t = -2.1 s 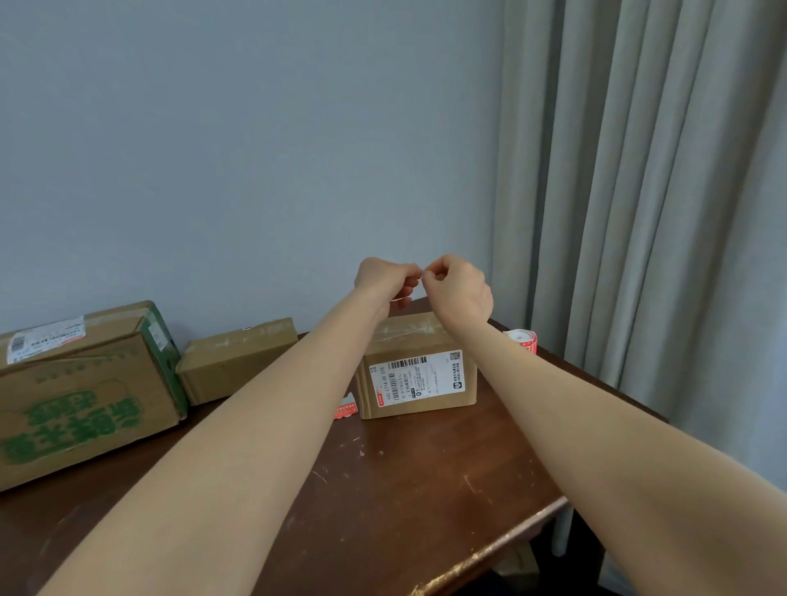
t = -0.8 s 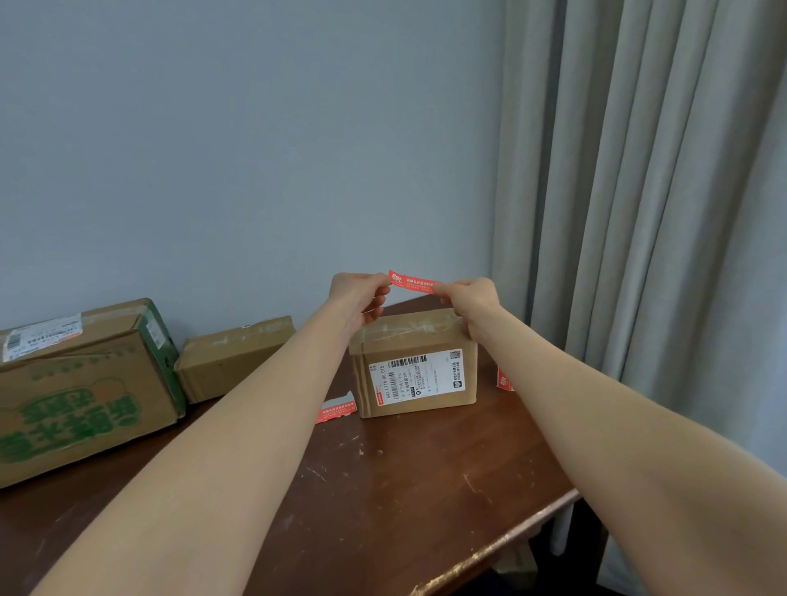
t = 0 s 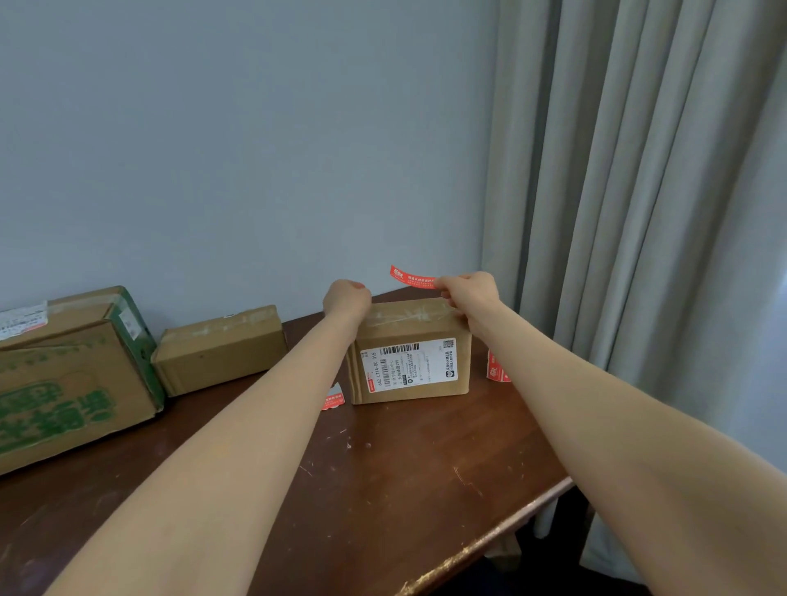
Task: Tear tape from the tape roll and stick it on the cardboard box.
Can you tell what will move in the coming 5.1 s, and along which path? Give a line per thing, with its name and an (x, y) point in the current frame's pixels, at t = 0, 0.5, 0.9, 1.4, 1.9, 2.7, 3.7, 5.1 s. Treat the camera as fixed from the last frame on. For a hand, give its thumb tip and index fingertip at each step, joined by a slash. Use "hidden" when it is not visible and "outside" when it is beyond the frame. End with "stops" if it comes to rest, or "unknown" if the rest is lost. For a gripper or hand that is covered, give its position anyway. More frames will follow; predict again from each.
red tape strip: (413, 279) (408, 278) (407, 280) (404, 302) (403, 310) (403, 315) stops
left hand: (358, 292)/(369, 292) (386, 256)/(380, 271) (381, 271)/(373, 276) (380, 295)/(366, 300) (384, 302)/(366, 309) (383, 310)/(367, 315) (383, 313)/(362, 312) (376, 314)/(389, 314)
right hand: (433, 285)/(442, 292) (430, 274)/(432, 285) (427, 274)/(432, 290) (426, 299)/(439, 303) (429, 305)/(437, 307) (429, 307)/(437, 306) (424, 311)/(434, 313) (433, 316)/(441, 314)

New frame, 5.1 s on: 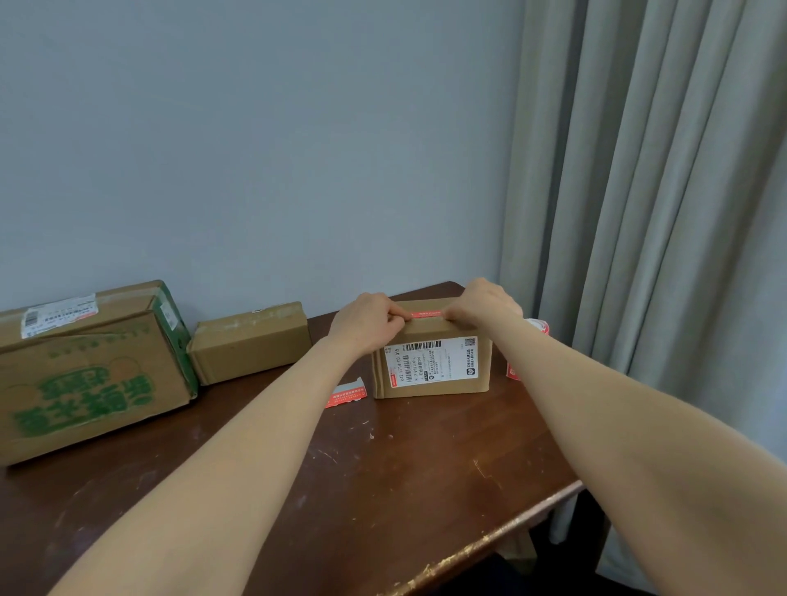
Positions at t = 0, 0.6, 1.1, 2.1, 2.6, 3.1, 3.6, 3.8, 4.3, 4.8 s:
left hand: (399, 311)/(411, 312) (406, 307)/(406, 314) (390, 307)/(393, 308) (401, 311)/(414, 303) (388, 304)/(408, 298) (394, 303)/(411, 302) (388, 304)/(403, 306) (388, 304)/(400, 292) (382, 302)/(401, 304) (390, 302)/(398, 299)
right hand: (454, 314)/(462, 313) (465, 306)/(460, 308) (458, 307)/(447, 311) (453, 305)/(436, 306) (462, 306)/(446, 311) (465, 309)/(443, 314) (464, 309)/(446, 315) (461, 303)/(447, 300) (465, 304)/(447, 311) (465, 306)/(448, 314)

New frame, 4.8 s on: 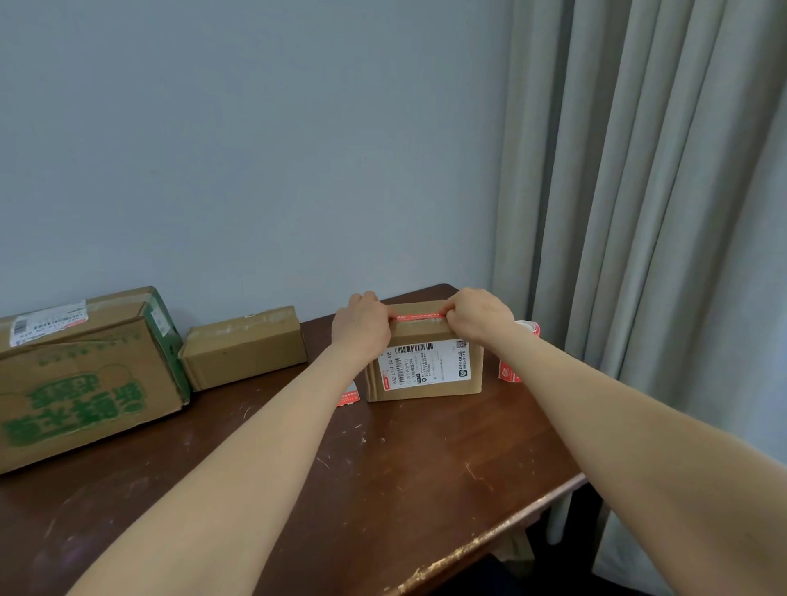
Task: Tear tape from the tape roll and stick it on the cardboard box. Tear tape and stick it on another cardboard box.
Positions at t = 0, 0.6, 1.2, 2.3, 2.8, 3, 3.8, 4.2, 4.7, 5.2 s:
small cardboard box with white shipping label: (424, 351) (424, 351) (424, 351) (424, 351) (424, 351) (424, 351) (410, 354) (410, 345) (410, 315) (415, 333)
left hand: (381, 307)/(390, 304) (384, 306)/(402, 299) (376, 318)/(381, 319) (367, 316)/(376, 312) (381, 309)/(381, 302) (375, 306)/(370, 310) (326, 338)/(337, 336) (344, 340)/(351, 343) (340, 288)/(353, 300) (354, 294)/(358, 304)
right hand: (456, 310)/(439, 318) (444, 304)/(429, 310) (455, 314)/(446, 327) (450, 313)/(434, 314) (456, 305)/(448, 307) (462, 296)/(464, 291) (438, 352)/(460, 333) (442, 346)/(461, 333) (442, 283)/(461, 295) (462, 305)/(464, 299)

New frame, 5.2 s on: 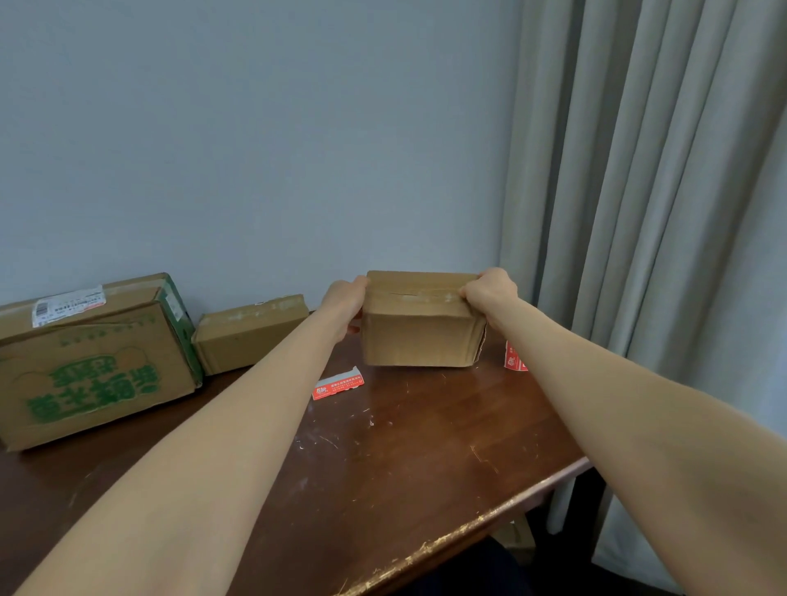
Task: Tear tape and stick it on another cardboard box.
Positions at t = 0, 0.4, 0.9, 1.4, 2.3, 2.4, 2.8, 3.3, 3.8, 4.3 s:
small cardboard box with white shipping label: (423, 318) (420, 333) (419, 334) (422, 325) stops
red tape strip: (338, 387) (338, 387) (338, 387) (338, 387) (357, 375) (365, 376) (415, 381) (437, 380) (446, 372) (438, 379)
white backing paper: (338, 380) (338, 380) (338, 380) (338, 380) (359, 362) (368, 363) (416, 368) (436, 370) stops
left hand: (364, 280)/(367, 291) (366, 295)/(358, 303) (360, 295)/(353, 301) (340, 337)/(341, 349) (366, 380)/(358, 371) (376, 380)/(367, 372) (407, 372)/(400, 371) (422, 374)/(418, 373) (433, 373)/(435, 376) (431, 373)/(435, 376)
right hand: (469, 293)/(472, 287) (467, 303)/(466, 303) (456, 305)/(458, 305) (390, 292)/(401, 294) (374, 317)/(387, 308) (378, 332)/(394, 325) (430, 363)/(433, 365) (435, 370)/(445, 369) (435, 380)/(439, 380) (438, 380)/(440, 381)

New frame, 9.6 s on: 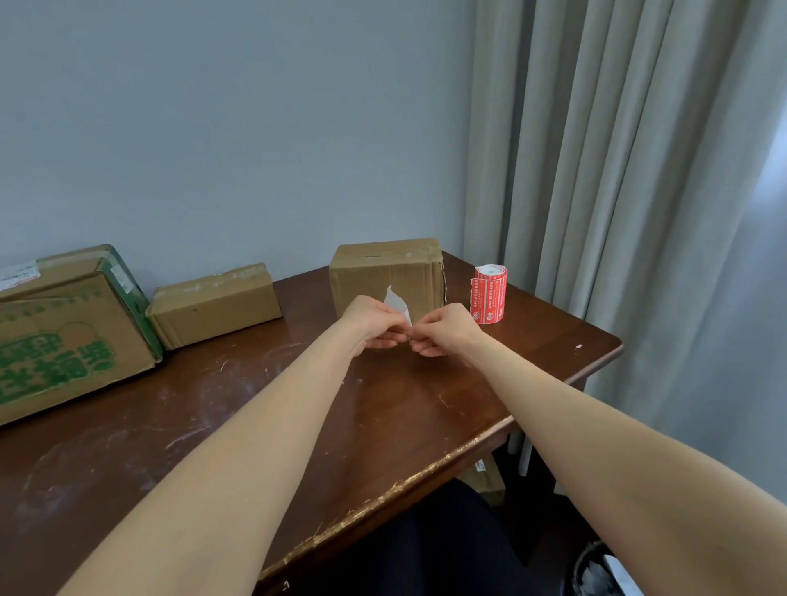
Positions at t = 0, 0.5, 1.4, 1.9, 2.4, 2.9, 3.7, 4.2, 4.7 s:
red tape strip: (409, 329) (409, 331) (420, 309) (396, 269) (413, 236) (397, 217) (385, 211) (384, 238) (384, 252)
white backing paper: (397, 305) (398, 309) (364, 367) (371, 364) stops
left hand: (405, 326)/(408, 326) (403, 329)/(406, 330) (333, 356)/(331, 360) (375, 250)/(369, 270) (399, 216)/(396, 214) (370, 199)/(367, 202) (358, 207)/(353, 211) (361, 227)/(352, 234) (366, 244)/(354, 252)
right hand: (410, 332)/(409, 337) (417, 334)/(411, 339) (430, 304)/(427, 306) (408, 263)/(408, 265) (406, 229)/(405, 230) (420, 206)/(431, 218) (412, 216)/(414, 220) (408, 235)/(421, 242) (412, 246)/(420, 249)

